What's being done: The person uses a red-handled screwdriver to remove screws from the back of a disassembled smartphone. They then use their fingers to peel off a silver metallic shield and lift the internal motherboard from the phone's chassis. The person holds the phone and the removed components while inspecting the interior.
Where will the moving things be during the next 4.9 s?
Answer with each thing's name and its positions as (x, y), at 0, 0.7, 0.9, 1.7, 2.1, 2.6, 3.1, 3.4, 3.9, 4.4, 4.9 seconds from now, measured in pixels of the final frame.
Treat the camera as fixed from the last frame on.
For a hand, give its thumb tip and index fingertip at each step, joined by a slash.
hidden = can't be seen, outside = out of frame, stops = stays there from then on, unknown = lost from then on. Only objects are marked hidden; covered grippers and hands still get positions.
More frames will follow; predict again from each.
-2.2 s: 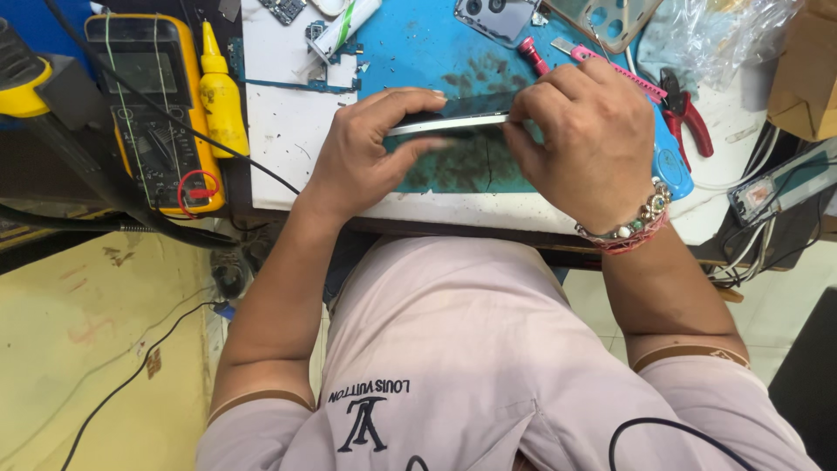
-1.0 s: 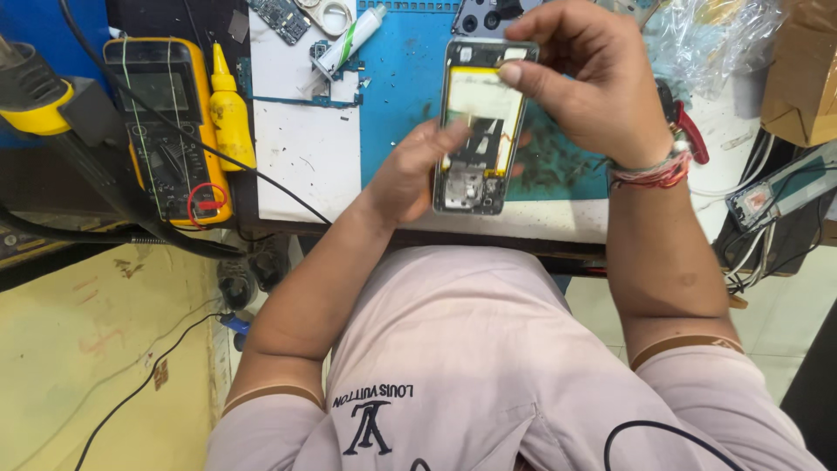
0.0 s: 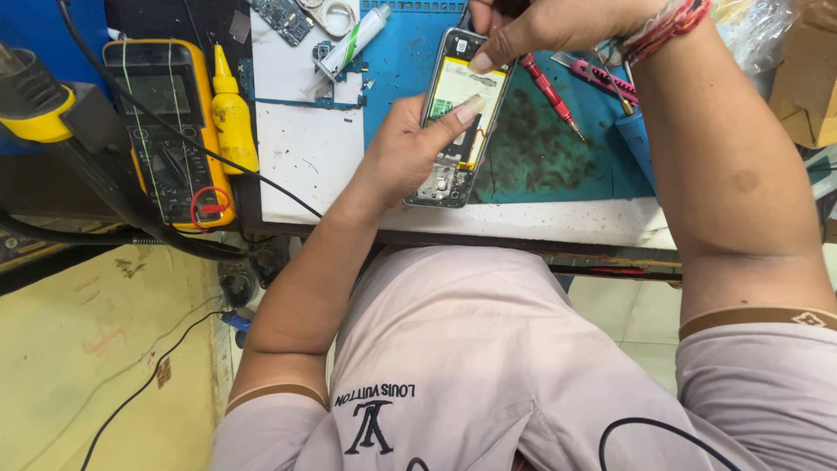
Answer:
opened smartphone: (462, 118) (456, 117) (456, 116) (463, 126) (468, 147) stops
red-handled screwdriver: (548, 90) (548, 90) (548, 90) (547, 84) (605, 41) (586, 107) (557, 116) (529, 113) (531, 109) (543, 104) (540, 107)
left hand: (472, 106)/(485, 116) (468, 106)/(484, 105) (467, 104)/(482, 107) (477, 125)/(474, 105) (477, 158)/(475, 101) (483, 191)/(447, 97) (482, 191)/(449, 102) stops
right hand: (470, 65)/(482, 41) (490, 66)/(496, 48) (488, 63)/(497, 48) (538, 105)/(559, 74) (587, 60)/(600, 47) (578, 115)/(639, 81) (553, 120)/(594, 99) (528, 116)/(535, 102) (555, 116)/(550, 94) (555, 111)/(563, 84) (552, 109)/(559, 84)

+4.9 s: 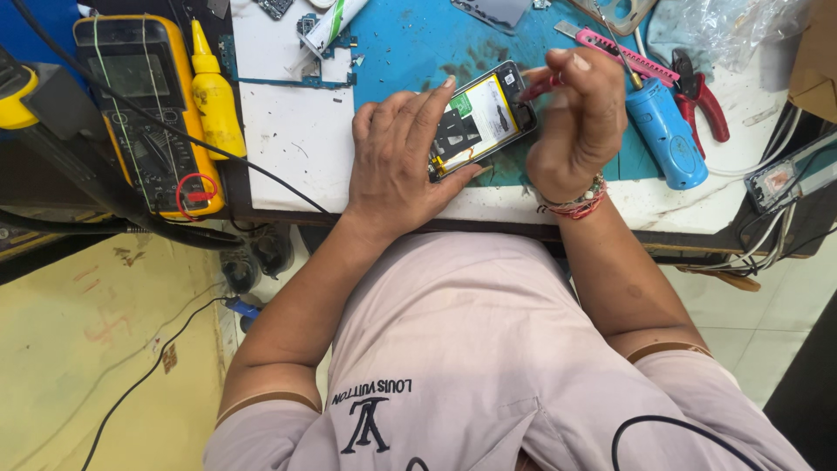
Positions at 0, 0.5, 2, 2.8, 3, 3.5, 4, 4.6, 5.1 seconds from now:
opened smartphone: (472, 124) hidden (473, 117) (472, 108) (470, 109) (462, 82) (437, 60) (435, 59) (434, 54)
red-handled screwdriver: (547, 85) (548, 85) (587, 59) stops
right hand: (559, 87)/(568, 59) (561, 91)/(569, 61) (514, 97)/(533, 69) (514, 71)/(544, 53) (509, 75)/(545, 65) (495, 44)/(522, 25) (467, 114)/(481, 93) (467, 125)/(484, 113) (470, 125)/(490, 121)

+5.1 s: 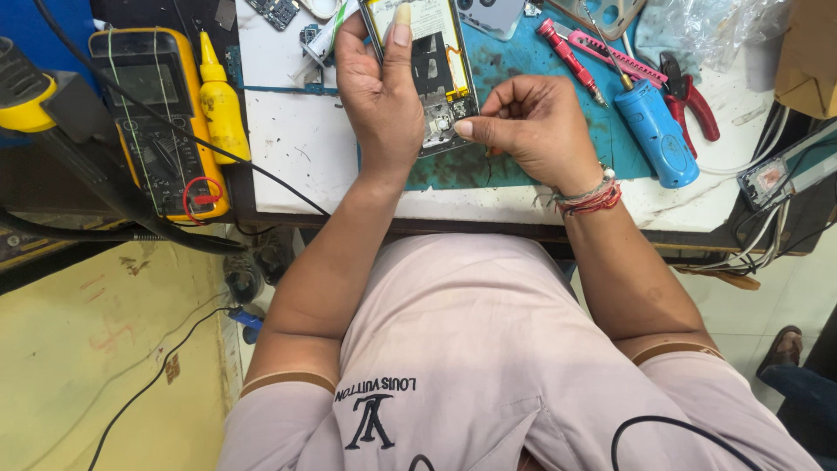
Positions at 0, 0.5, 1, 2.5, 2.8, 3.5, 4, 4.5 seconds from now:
opened smartphone: (425, 59) (422, 54) (412, 45) (445, 77) (462, 98) (454, 78) (457, 79) (448, 72)
left hand: (397, 30)/(389, 6) (393, 32)/(387, 12) (377, 34)/(374, 17) (283, 123)/(422, 53) (413, 91)/(481, 79) (490, 134)/(414, 24) (496, 135)/(419, 29) (487, 126)/(411, 29)
right hand: (463, 128)/(482, 123) (470, 109)/(484, 112) (478, 91)/(493, 92) (531, 66)/(517, 52) (522, 20)/(508, 36) (508, 54)/(518, 0) (517, 60)/outside (490, 87)/(547, 52)

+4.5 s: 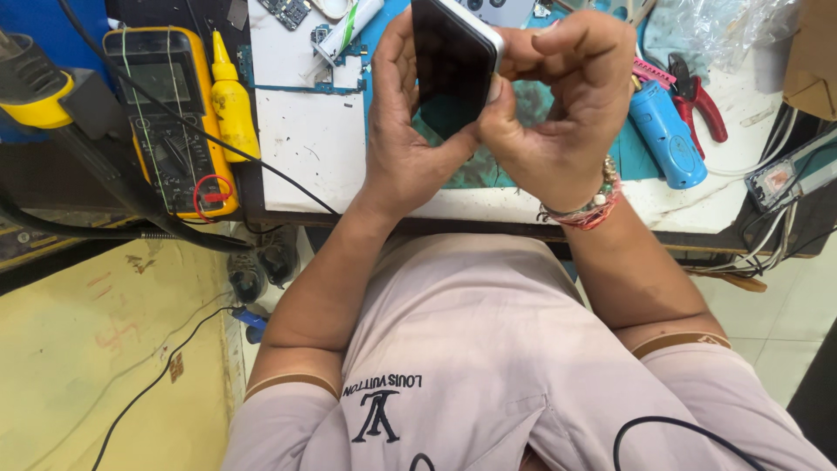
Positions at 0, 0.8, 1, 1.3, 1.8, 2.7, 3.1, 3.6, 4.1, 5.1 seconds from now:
opened smartphone: (455, 68) (462, 83) (467, 85) (463, 104) (475, 149) (483, 158) (482, 158) stops
red-handled screwdriver: (578, 56) (578, 56) (578, 56) (578, 56) (564, 60) (568, 57) (546, 62) (502, 60) (505, 50) (509, 45)
left hand: (493, 122)/(419, 26) (493, 137)/(428, 35) (502, 141)/(435, 41) (481, 152)/(443, 46) (431, 127)/(493, 102) (443, 127)/(512, 115) (443, 127)/(510, 124) (437, 124)/(500, 124) stops
right hand: (495, 83)/(552, 46) (510, 97)/(555, 23) (525, 96)/(551, 24) (580, 51)/(587, 23) (571, 81)/(575, 59) (550, 71)/(621, 25) (528, 81)/(588, 32) (498, 59)/(517, 30) (517, 45)/(524, 15) (515, 52)/outside

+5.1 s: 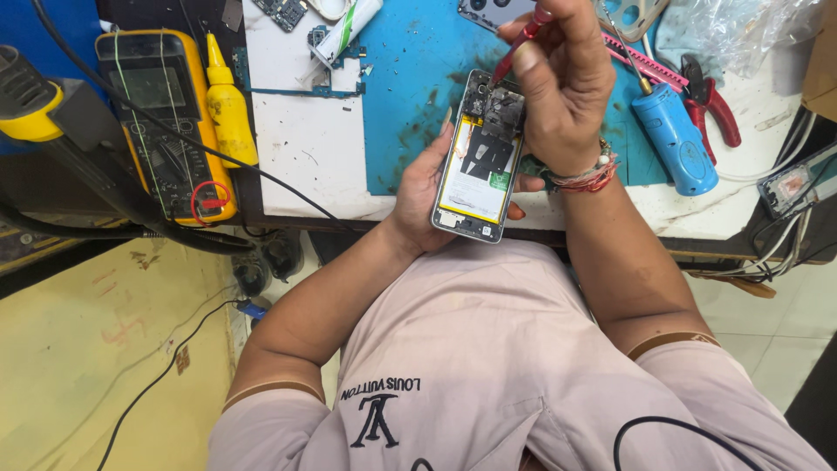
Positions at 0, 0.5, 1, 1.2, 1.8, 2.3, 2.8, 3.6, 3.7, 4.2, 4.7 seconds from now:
opened smartphone: (480, 156) (480, 155) (481, 155) (482, 154) (484, 156) (483, 155) (441, 105) (468, 94) (471, 94) (469, 101) (469, 93)
red-handled screwdriver: (518, 46) (521, 48) (522, 49) (525, 48) (533, 46) (539, 41) (542, 40) (535, 49) stops
left hand: (442, 119)/(511, 123) (442, 117)/(512, 121) (445, 119)/(513, 122) (445, 118)/(512, 120) (447, 118)/(515, 121) (441, 119)/(510, 116) (452, 123)/(402, 41) (503, 160)/(426, 46) (507, 163)/(430, 49) (502, 158)/(427, 54) (491, 153)/(417, 50)
right hand: (523, 51)/outside (525, 50)/(542, 2) (526, 51)/outside (530, 53)/outside (535, 53)/outside (548, 41)/outside (520, 40)/outside (520, 81)/(518, 22) (526, 86)/(520, 30) (516, 94)/(537, 41) (509, 104)/(522, 70)

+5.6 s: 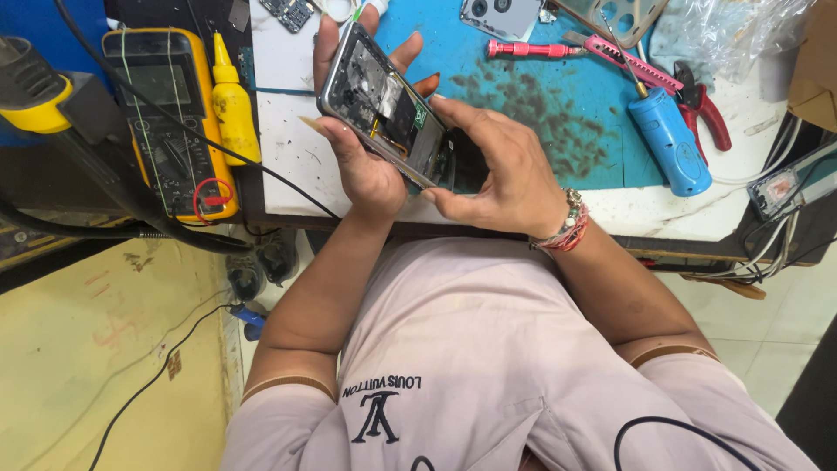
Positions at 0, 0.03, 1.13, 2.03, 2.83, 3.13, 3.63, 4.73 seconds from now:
opened smartphone: (388, 111) (388, 111) (400, 110) (415, 164) (440, 206) (430, 201) (427, 201) (437, 197)
left hand: (322, 135)/(330, 34) (322, 134)/(331, 34) (330, 128)/(355, 61) (336, 94)/(431, 64) (382, 130)/(462, 116) (363, 130)/(444, 101) (356, 135)/(434, 98) (368, 139)/(433, 106)
right hand: (433, 195)/(438, 98) (434, 195)/(439, 98) (432, 192)/(443, 99) (452, 109)/(449, 93) (477, 162)/(500, 150) (475, 155)/(478, 135) (473, 148)/(463, 125) (471, 151)/(457, 116)

